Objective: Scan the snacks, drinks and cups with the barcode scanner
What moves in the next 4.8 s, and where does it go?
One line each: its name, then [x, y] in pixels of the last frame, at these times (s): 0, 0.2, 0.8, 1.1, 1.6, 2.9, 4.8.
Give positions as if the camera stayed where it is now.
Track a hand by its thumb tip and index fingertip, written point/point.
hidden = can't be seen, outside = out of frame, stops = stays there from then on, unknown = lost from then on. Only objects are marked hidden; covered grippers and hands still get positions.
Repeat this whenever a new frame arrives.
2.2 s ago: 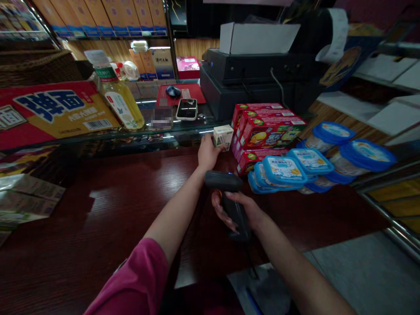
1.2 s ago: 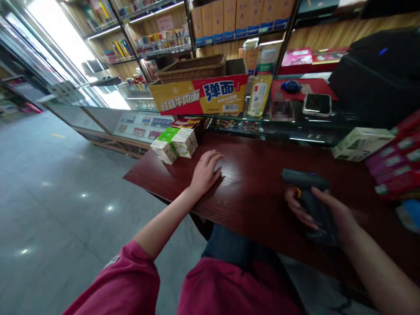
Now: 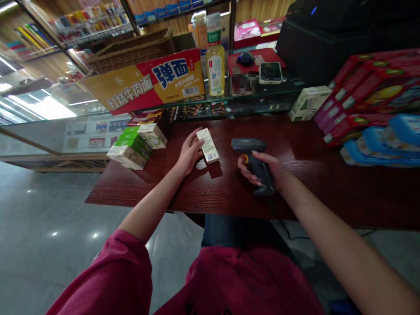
black handheld barcode scanner: [256, 161] [260, 160] [248, 156] [250, 155] [249, 157] [313, 162] [268, 161]
small white drink carton: [208, 146] [216, 136] [199, 141] [200, 140] [196, 140] [234, 137] hidden
left hand: [204, 139]/[201, 129] [211, 129]/[211, 123] [201, 127]/[216, 129] [205, 130]/[215, 127] [199, 131]/[210, 127] [238, 123]/[230, 120] [144, 157]/[109, 158]
right hand: [252, 152]/[242, 164] [256, 150]/[246, 161] [244, 152]/[238, 166] [248, 149]/[241, 163] [247, 151]/[242, 165] [306, 158]/[292, 165] [254, 154]/[246, 163]

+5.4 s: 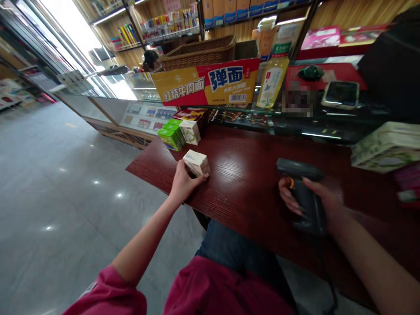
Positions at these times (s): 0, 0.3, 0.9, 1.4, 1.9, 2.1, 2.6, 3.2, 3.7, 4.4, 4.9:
black handheld barcode scanner: [304, 190] [322, 189] [331, 183] [332, 187] [333, 188] [332, 187] [339, 189] [409, 237] outside outside outside
small white drink carton: [196, 164] [258, 150] [281, 150] [283, 148] [274, 140] [274, 139] [278, 140] [306, 156] [374, 171] [410, 166] [410, 166]
left hand: [206, 174]/[192, 162] [267, 160]/[254, 148] [270, 164]/[284, 147] [291, 150]/[285, 143] [269, 130]/[288, 137] [270, 131]/[285, 137] [274, 131]/[290, 135] [314, 174]/[296, 147] [362, 183]/[365, 157] [374, 175]/[360, 164] [261, 166]/[267, 156]
right hand: [297, 177]/[282, 186] [320, 178]/[299, 183] [332, 173]/[309, 178] [333, 177]/[310, 184] [331, 177]/[309, 186] [332, 177]/[310, 185] [339, 177]/[322, 190] [404, 223]/[370, 226] outside outside outside/[383, 230]

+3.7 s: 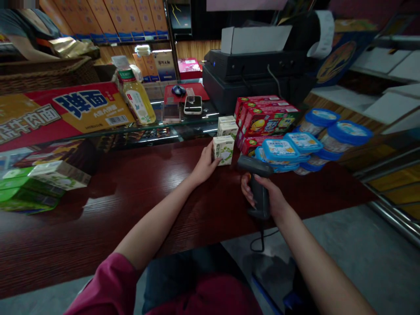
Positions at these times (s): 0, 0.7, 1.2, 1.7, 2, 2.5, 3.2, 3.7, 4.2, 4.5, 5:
black handheld barcode scanner: [258, 182] [257, 183] [239, 186] [160, 201] [160, 197] [177, 191] [196, 177] [194, 176] [190, 185] stops
small white drink carton: [223, 150] [233, 140] stops
small white drink carton: [60, 175] [60, 175] [60, 175] [60, 175] [68, 175] [113, 176] [160, 169] [152, 159] [153, 162] stops
left hand: [223, 159]/[218, 142] [228, 150]/[222, 146] [160, 178]/[161, 168] [81, 182]/[41, 169] [84, 182]/[67, 169] [115, 173]/[99, 162] [163, 177]/[154, 158] [151, 164]/[149, 156] [157, 163]/[155, 164] stops
right hand: [252, 176]/[247, 184] [252, 177]/[243, 184] [235, 176]/[228, 187] [153, 192]/[150, 201] [154, 190]/[152, 198] [171, 182]/[166, 193] [192, 170]/[188, 180] [191, 170]/[188, 180] [182, 183]/[187, 191] stops

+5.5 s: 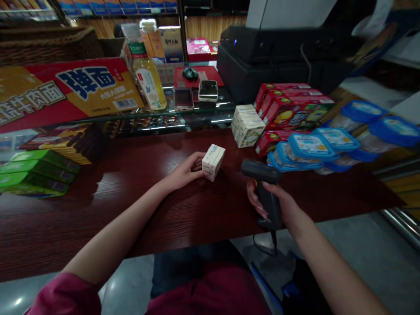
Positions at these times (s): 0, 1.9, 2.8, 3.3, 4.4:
black handheld barcode scanner: [266, 188] [210, 185] [189, 183] [208, 162] [203, 166]
small white drink carton: [213, 162] [257, 143] stops
small bright green box: [31, 183] [31, 183] [86, 183] [167, 145] [162, 148]
left hand: [208, 173]/[209, 157] [93, 177]/[62, 165] [53, 183]/[104, 172] [163, 141]/[175, 142] [158, 147]/[160, 144]
right hand: [262, 183]/[251, 191] [202, 174]/[200, 187] [184, 172]/[181, 188] [207, 152]/[201, 165] [200, 158]/[198, 171]

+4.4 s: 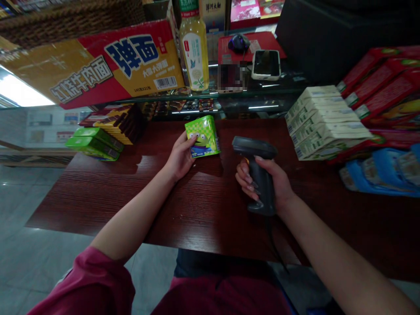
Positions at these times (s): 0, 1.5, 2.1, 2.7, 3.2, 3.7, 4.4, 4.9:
black handheld barcode scanner: [258, 169] [318, 194] [319, 193] [276, 190] [242, 187] [278, 184] [278, 182] [295, 184]
small bright green box: [202, 136] [280, 113] [283, 107] stops
small bright green box: [92, 146] [92, 146] [92, 146] [92, 146] [95, 156] [208, 148] [214, 140] [225, 146]
left hand: [198, 136]/[200, 132] [273, 124]/[267, 111] [258, 132]/[251, 117] [108, 153]/[57, 148] [116, 160]/[87, 154] [213, 152]/[208, 138] [218, 142]/[213, 133] [229, 151]/[219, 135]
right hand: [256, 158]/[249, 174] [318, 179]/[297, 195] [311, 175]/[297, 193] unknown

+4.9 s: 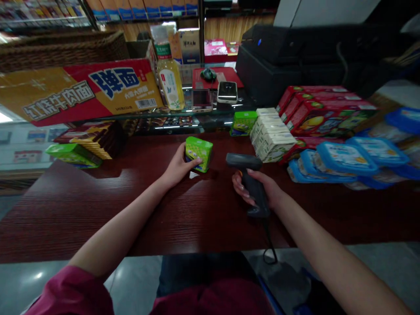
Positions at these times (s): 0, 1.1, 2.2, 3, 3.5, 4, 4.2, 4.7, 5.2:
black handheld barcode scanner: [251, 179] [267, 185] [241, 183] [262, 174] [254, 177] [256, 178] [261, 178] [273, 184] [272, 183]
small bright green box: [199, 154] [246, 128] stops
small bright green box: [74, 155] [74, 155] [87, 167] [206, 147] [207, 149] [207, 148] [213, 148] [248, 136] [249, 135]
left hand: [203, 159]/[195, 145] [228, 145]/[218, 132] [97, 170]/[77, 170] [207, 150]/[203, 143] [208, 152]/[203, 143] [208, 152]/[203, 142] [217, 153]/[209, 142] [247, 145]/[235, 131] [243, 145]/[234, 142]
right hand: [248, 171]/[242, 183] [263, 174]/[256, 187] [240, 175]/[234, 187] [262, 165]/[255, 177] [252, 166]/[249, 180] [254, 166]/[250, 180] [259, 167]/[254, 180] [273, 175]/[263, 186] [270, 174]/[261, 186]

